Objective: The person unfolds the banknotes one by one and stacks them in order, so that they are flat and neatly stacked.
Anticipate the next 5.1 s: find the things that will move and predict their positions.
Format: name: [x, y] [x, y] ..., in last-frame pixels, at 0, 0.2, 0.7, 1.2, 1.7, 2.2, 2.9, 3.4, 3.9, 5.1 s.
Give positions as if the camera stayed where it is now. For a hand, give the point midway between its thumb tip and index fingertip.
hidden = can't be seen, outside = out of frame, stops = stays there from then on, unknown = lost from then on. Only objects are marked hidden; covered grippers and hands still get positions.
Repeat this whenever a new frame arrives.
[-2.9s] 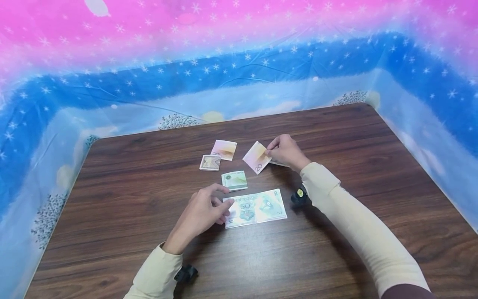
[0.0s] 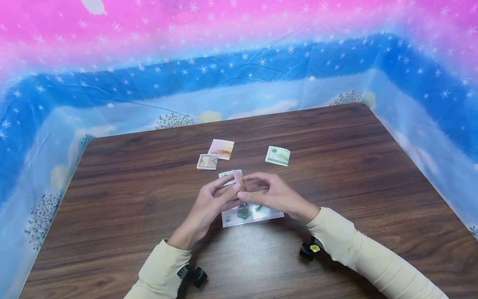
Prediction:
pink 20 banknote: [240, 182] [240, 183] [241, 186] [244, 187] [248, 187] [249, 188] [250, 193] [250, 202] [251, 205] [251, 207]
left hand: [233, 179] [234, 180] [231, 184] [227, 185] [225, 187] [225, 188] [223, 192] [225, 198] [226, 201] [222, 192]
right hand: [236, 185] [235, 186] [243, 185] [250, 183] [256, 183] [256, 182] [262, 186] [264, 195] [264, 197] [241, 166]

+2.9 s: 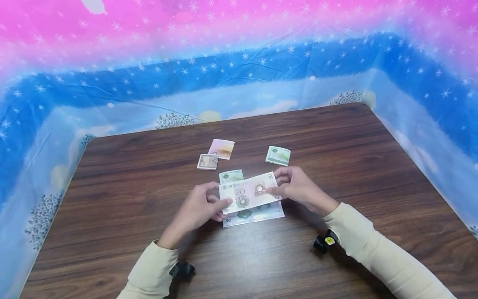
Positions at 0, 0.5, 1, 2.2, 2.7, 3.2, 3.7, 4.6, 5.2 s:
pink 20 banknote: [250, 193] [251, 202] [251, 205] stops
pink 20 banknote: [222, 149] [222, 149] [222, 149] [222, 149] [222, 149] [221, 148] [228, 148] [233, 146] [244, 137]
left hand: [223, 192] [226, 198] [227, 201] [222, 192] [222, 194] [221, 194] [221, 194] [221, 194] [217, 190]
right hand: [262, 186] [264, 194] [264, 197] [241, 166] [230, 148] [227, 145] [231, 147] [239, 140] [249, 130]

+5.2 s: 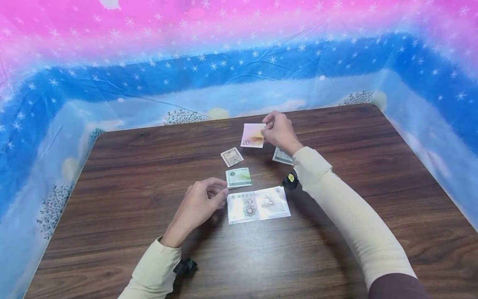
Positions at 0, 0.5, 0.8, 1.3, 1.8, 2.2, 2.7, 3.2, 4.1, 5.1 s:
pink 20 banknote: [253, 135] [257, 152] [253, 172] [249, 183] [249, 182] [247, 182] [248, 184] [254, 186] [258, 203] [259, 205]
left hand: [224, 187] [224, 180] [229, 177] [233, 182] [236, 179] [242, 178] [240, 180] [228, 182] [233, 196] [228, 182]
right hand: [257, 129] [262, 144] [258, 162] [256, 175] [251, 177] [244, 183] [247, 185] [262, 182] [270, 193] [270, 182]

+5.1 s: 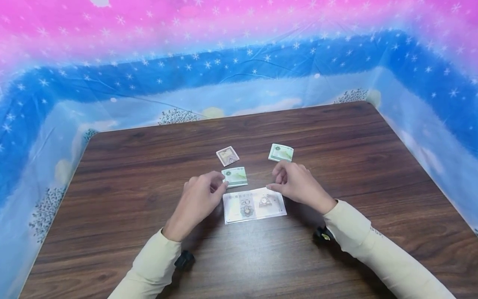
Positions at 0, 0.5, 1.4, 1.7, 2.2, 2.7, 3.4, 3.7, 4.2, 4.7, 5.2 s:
green 2 banknote: [235, 177] [235, 177] [242, 177] [247, 173] [245, 176] [243, 177] [243, 175] [244, 178] [248, 180] [250, 184] [253, 201]
left hand: [223, 181] [232, 186] [239, 188] [236, 180] [230, 175] [234, 172] [239, 174] [234, 174] [228, 178] [229, 184] [234, 195]
right hand: [265, 181] [251, 169] [246, 167] [250, 166] [251, 169] [246, 172] [238, 181] [245, 177] [252, 174] [257, 177] [260, 191]

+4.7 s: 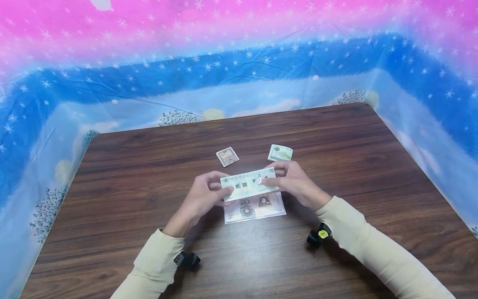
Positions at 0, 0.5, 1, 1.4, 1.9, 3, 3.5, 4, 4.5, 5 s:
green 2 banknote: [249, 184] [253, 200] [253, 203] stops
green 2 banknote: [281, 154] [281, 154] [281, 154] [281, 154] [280, 154] [260, 171] [248, 182] stops
left hand: [229, 184] [234, 195] [233, 199] [233, 193] [230, 190] [233, 175] [235, 177] [239, 176] [240, 178] [231, 176]
right hand: [257, 177] [260, 191] [261, 192] [270, 170] [280, 155] [265, 165] [253, 179] [241, 182] [240, 183] [252, 178]

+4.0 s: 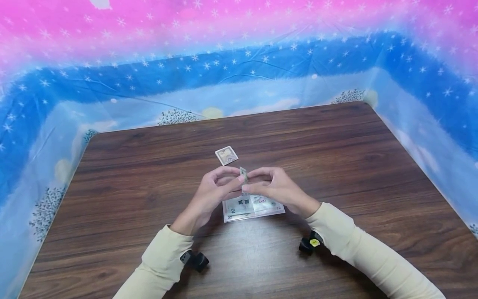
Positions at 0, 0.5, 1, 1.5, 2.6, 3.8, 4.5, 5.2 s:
green 2 banknote: [243, 179] [243, 180] [246, 178] [249, 179] [251, 201] stops
small brown banknote: [226, 155] [226, 155] [226, 155] [226, 155] [226, 155] [227, 155] [235, 161] [241, 162]
left hand: [238, 175] [239, 177] [230, 175] [226, 178] [230, 197] [222, 164] [233, 171] [241, 175]
right hand: [240, 180] [239, 182] [251, 177] [254, 177] [258, 191] [253, 164] [252, 160] [250, 156]

